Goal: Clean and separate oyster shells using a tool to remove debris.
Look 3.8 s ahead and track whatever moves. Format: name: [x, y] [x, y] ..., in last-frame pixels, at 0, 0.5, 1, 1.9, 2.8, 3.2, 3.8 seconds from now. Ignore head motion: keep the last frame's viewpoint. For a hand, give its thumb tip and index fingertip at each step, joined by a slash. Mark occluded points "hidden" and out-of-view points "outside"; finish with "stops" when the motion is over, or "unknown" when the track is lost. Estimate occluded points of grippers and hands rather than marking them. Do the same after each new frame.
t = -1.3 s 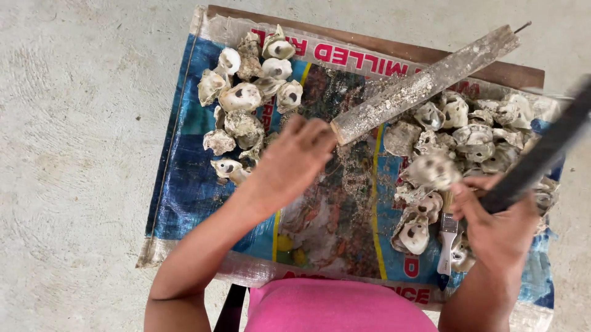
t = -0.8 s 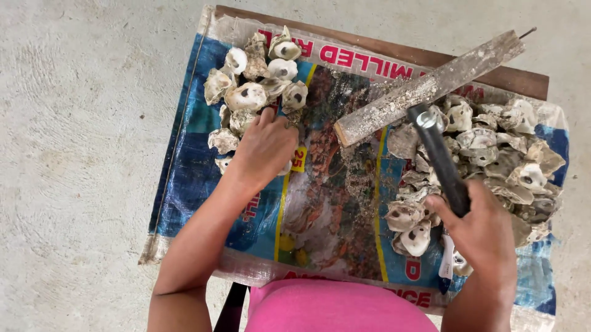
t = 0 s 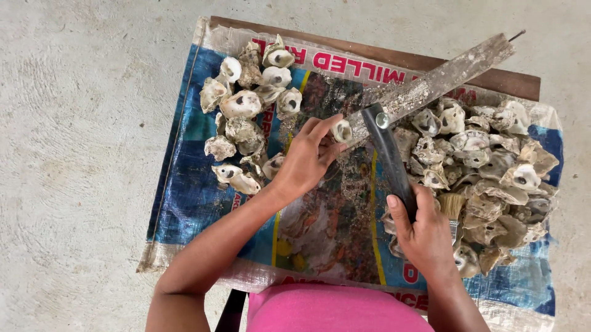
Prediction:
black pipe hammer with nail: [391, 159] [396, 158] [380, 162] [431, 167] [386, 164] [412, 165] [380, 164]
right hand: [392, 201]/[404, 190] [400, 203]/[410, 190] [385, 201]/[396, 193] [415, 222]/[420, 206] [391, 210]/[400, 203] [403, 215]/[410, 209] [382, 206]/[393, 196]

